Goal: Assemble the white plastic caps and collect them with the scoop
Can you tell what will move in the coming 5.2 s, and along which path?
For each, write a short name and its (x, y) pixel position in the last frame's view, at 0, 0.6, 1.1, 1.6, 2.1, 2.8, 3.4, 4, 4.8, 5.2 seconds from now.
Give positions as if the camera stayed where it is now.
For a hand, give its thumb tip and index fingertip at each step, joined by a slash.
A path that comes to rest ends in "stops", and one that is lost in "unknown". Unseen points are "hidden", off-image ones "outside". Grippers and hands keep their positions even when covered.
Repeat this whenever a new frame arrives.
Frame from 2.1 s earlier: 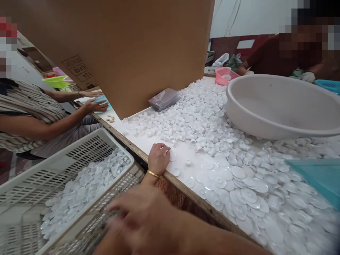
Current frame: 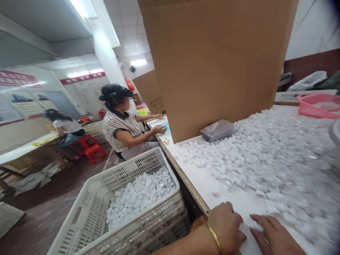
left hand: (244, 233)/(241, 224) (214, 189)/(217, 186) (237, 190)/(236, 183) (219, 182)/(217, 181) (227, 177)/(227, 172) (231, 188)/(230, 187) (227, 206)/(230, 197) (225, 197)/(228, 194) (246, 193)/(243, 189) (253, 194)/(246, 189)
right hand: (250, 224)/(246, 215) (256, 222)/(249, 212) (255, 219)/(252, 211) (252, 219)/(246, 204) (253, 219)/(248, 205) (251, 220)/(248, 208) (264, 213)/(257, 195) (264, 206)/(262, 210) (252, 206)/(245, 193) (255, 205)/(250, 193)

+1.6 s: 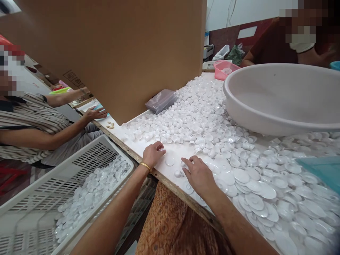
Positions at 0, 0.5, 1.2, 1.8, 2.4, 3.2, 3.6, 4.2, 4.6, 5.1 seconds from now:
left hand: (164, 151)/(163, 150) (170, 143)/(170, 140) (172, 152)/(173, 151) (171, 166)/(173, 158) (168, 161)/(171, 157) (182, 151)/(180, 149) (186, 150)/(182, 148) (186, 151)/(182, 149) (187, 152)/(184, 151) (184, 152)/(183, 150)
right hand: (186, 167)/(183, 159) (186, 167)/(184, 159) (185, 168)/(184, 161) (192, 159)/(188, 149) (192, 154)/(192, 157) (185, 159)/(181, 151) (187, 157)/(184, 150) (189, 156)/(186, 152) (189, 156)/(186, 153) (188, 162)/(184, 156)

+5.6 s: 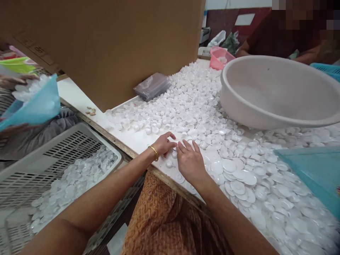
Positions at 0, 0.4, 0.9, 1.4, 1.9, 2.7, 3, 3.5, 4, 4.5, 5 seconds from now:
white plastic cap: (176, 144) (173, 140) (172, 139) (166, 135) stops
left hand: (176, 144)/(175, 140) (172, 140)/(171, 136) (174, 139)/(175, 129) (154, 153)/(156, 148) (181, 176)/(178, 170) (164, 151)/(166, 151) (163, 152)/(164, 152) (162, 155)/(164, 152) (160, 155)/(163, 150) (159, 158)/(163, 153) (157, 158)/(161, 151)
right hand: (179, 154)/(175, 146) (170, 156)/(171, 144) (168, 155)/(172, 143) (180, 144)/(175, 133) (191, 160)/(188, 159) (167, 152)/(169, 151) (170, 150)/(170, 152) (163, 155)/(165, 151) (165, 152)/(166, 152) (165, 156)/(161, 151) (179, 152)/(175, 142)

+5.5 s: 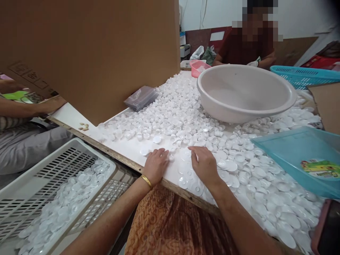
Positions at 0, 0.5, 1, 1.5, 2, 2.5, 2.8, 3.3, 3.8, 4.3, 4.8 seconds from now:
white plastic cap: hidden hidden (158, 157) (161, 160) (161, 160) (161, 159) (159, 159) (161, 160) (158, 159) (157, 158) (148, 157)
left hand: (167, 161)/(170, 153) (194, 158)/(192, 155) (154, 155)/(156, 155) (159, 165)/(162, 162) (160, 167)/(164, 162) (158, 164)/(162, 159) (155, 163)/(159, 159) (159, 168)/(164, 162) (158, 167)/(161, 165) (158, 170)/(163, 162) (180, 158)/(182, 156)
right hand: (193, 153)/(188, 149) (201, 147)/(195, 143) (165, 167)/(165, 164) (162, 165)/(165, 163) (163, 165)/(165, 163) (163, 161)/(165, 162) (164, 161)/(165, 163) (165, 161)/(166, 162) (162, 165)/(157, 158) (161, 168)/(156, 160) (199, 150)/(192, 147)

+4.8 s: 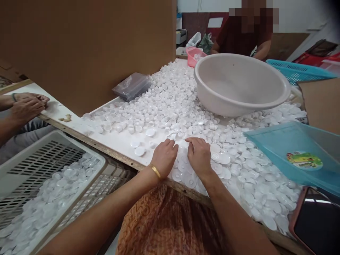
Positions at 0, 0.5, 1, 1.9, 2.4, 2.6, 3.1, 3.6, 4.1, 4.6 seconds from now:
white plastic cap: hidden hidden (153, 145) (153, 144) (153, 144) (142, 145) (137, 152) (137, 152) hidden hidden
white plastic cap: hidden hidden hidden hidden hidden hidden (172, 154) (166, 150) stops
left hand: (173, 153)/(176, 150) (184, 150)/(182, 151) (151, 145)/(151, 147) (152, 148)/(153, 148) (151, 151)/(155, 146) (149, 151)/(152, 146) (169, 160)/(168, 159) (168, 150)/(164, 149) (172, 149)/(165, 146) (171, 148)/(165, 146)
right hand: (193, 144)/(186, 141) (192, 142)/(185, 139) (152, 149)/(156, 146) (157, 146)/(152, 139) (162, 150)/(154, 141) (191, 141)/(185, 134) (176, 151)/(173, 146) (166, 152)/(169, 151) (172, 157)/(168, 154) (171, 158)/(165, 151)

